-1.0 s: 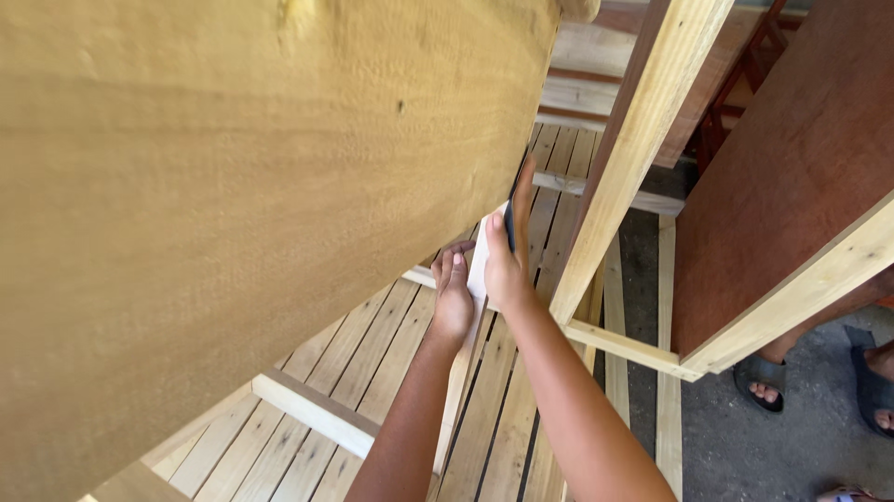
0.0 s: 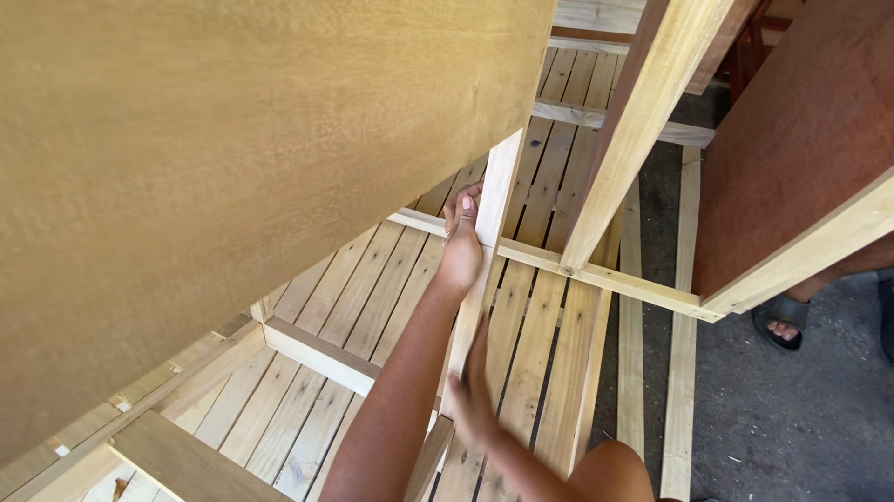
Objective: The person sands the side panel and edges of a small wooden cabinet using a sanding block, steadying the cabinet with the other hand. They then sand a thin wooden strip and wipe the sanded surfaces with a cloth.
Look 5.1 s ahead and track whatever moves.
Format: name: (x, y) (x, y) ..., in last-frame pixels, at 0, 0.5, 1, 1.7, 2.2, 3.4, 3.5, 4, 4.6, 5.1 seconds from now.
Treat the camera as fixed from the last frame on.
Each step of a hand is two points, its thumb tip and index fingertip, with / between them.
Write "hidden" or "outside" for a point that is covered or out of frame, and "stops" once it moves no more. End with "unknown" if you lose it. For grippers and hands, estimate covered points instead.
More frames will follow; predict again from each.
sandpaper sheet, dark with tan backing: (496, 259) (486, 301) (482, 314) (483, 338) (484, 351) (487, 403) (518, 386) (419, 261) (465, 273) (465, 236)
left hand: (465, 195)/(486, 183) (468, 191)/(478, 166) (467, 194)/(480, 169) (460, 194)/(470, 168) (447, 210)/(415, 200) (445, 265)/(420, 247) (431, 271)/(424, 253) (389, 234)/(400, 243) (471, 265)/(480, 266) (472, 244)/(469, 212)
right hand: (448, 364)/(486, 311) (451, 359)/(491, 293) (448, 368)/(484, 309) (455, 371)/(481, 326) (479, 357)/(482, 313) (496, 417)/(474, 377) (545, 379)/(524, 356) (533, 241)/(524, 234) (536, 133)/(520, 119) (519, 122)/(511, 111)

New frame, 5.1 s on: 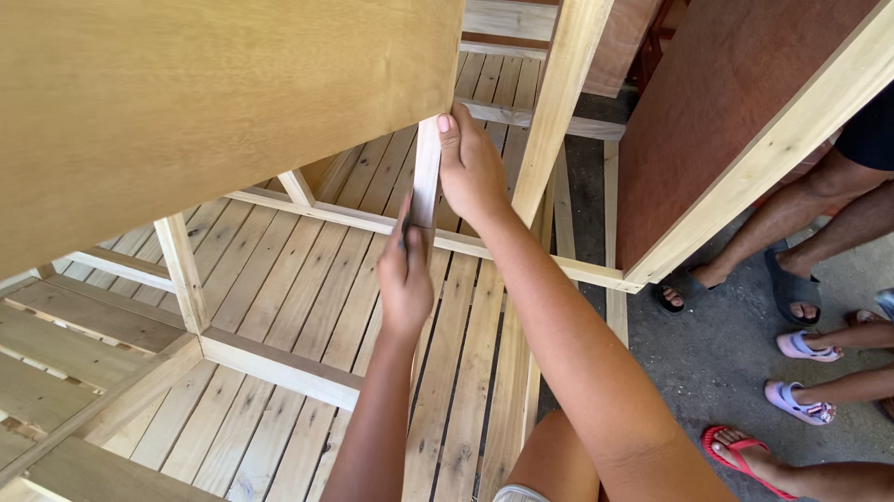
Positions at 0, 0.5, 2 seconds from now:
sandpaper sheet, dark with tan backing: (407, 227) (401, 149) (404, 241)
left hand: (413, 233)/(408, 203) (406, 165)/(415, 157) (449, 269)/(420, 232)
right hand: (447, 113)/(440, 105) (434, 118)/(434, 121) (473, 117)/(437, 127)

